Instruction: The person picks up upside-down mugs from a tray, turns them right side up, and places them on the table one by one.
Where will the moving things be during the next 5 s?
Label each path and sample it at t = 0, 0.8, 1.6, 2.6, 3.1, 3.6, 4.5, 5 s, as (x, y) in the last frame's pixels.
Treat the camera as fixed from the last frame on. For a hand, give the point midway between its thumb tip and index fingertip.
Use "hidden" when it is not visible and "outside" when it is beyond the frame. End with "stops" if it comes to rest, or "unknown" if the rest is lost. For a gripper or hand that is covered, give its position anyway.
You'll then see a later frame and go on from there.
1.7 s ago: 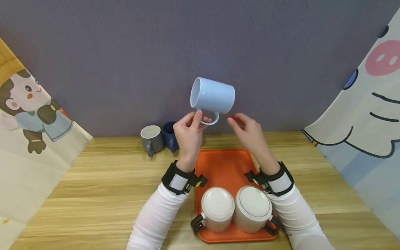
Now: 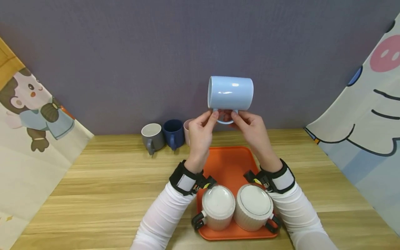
light blue mug: (231, 94) (227, 94) (233, 91) (225, 104) (220, 114) (218, 118) (217, 124) (215, 127)
left hand: (219, 110) (220, 110) (213, 116) (196, 130) (187, 135) (178, 139) (163, 143) (157, 145)
right hand: (232, 113) (235, 113) (239, 109) (228, 117) (223, 124) (221, 127) (218, 131) (217, 132)

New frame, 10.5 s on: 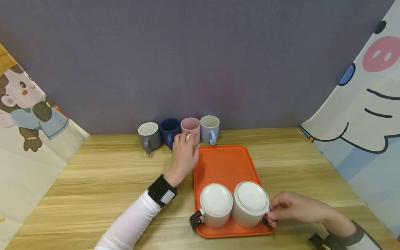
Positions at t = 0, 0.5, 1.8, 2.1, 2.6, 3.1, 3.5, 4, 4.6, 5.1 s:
white ribbed mug with black rim and handle: (250, 204) (249, 202) (240, 173) (237, 166) (234, 150) (234, 135) (233, 127) (226, 117) (215, 113) (212, 112)
left hand: (199, 141) (198, 140) (199, 138) (200, 138) (201, 139) (201, 139) (207, 142) (226, 145) (220, 134) (213, 131)
right hand: (274, 221) (273, 218) (262, 187) (257, 179) (252, 163) (250, 148) (249, 140) (241, 129) (227, 125) (220, 127)

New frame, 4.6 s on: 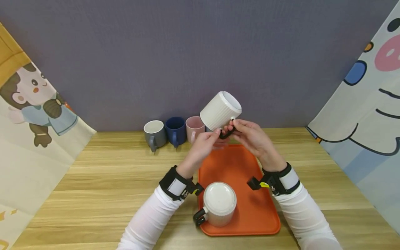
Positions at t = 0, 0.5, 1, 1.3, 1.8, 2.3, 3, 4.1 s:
white ribbed mug with black rim and handle: (221, 112) (218, 110) (216, 108) (216, 108) (219, 108) (217, 112) (221, 108) (232, 112)
left hand: (225, 133) (218, 129) (213, 126) (211, 125) (209, 122) (208, 123) (215, 118) (234, 118)
right hand: (233, 124) (226, 125) (224, 126) (223, 126) (222, 129) (220, 134) (223, 129) (252, 143)

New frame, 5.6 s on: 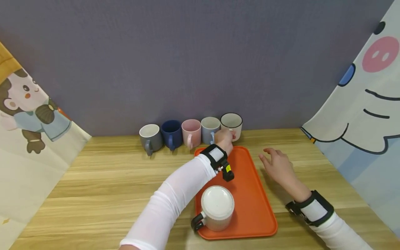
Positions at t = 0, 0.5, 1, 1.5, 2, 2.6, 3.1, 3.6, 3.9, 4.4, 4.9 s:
left hand: (236, 130) (237, 132) (238, 134) (237, 131) (224, 127) (213, 139) (210, 159) (209, 181) (205, 197) (200, 221) (204, 224)
right hand: (266, 153) (271, 155) (271, 156) (270, 155) (265, 153) (255, 152) (246, 151) (239, 149) (235, 150) (230, 150) (227, 151)

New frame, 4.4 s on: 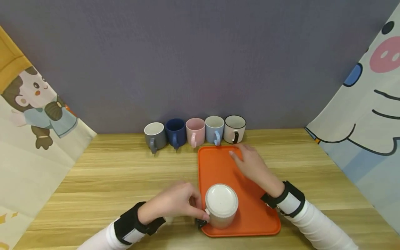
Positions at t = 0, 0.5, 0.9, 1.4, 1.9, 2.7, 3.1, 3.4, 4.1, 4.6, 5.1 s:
white ribbed mug with black handle and small logo: (221, 206) (221, 206) (223, 205) (222, 204) (218, 183) (210, 143) (211, 132) (212, 126) (219, 120) (220, 120) (217, 119)
left hand: (204, 219) (207, 222) (207, 220) (207, 218) (204, 195) (202, 157) (205, 145) (208, 139) (217, 135) stops
right hand: (234, 150) (230, 150) (232, 149) (235, 147) (239, 142) (237, 141) (232, 143) (228, 144) (225, 141) (228, 139) (229, 135)

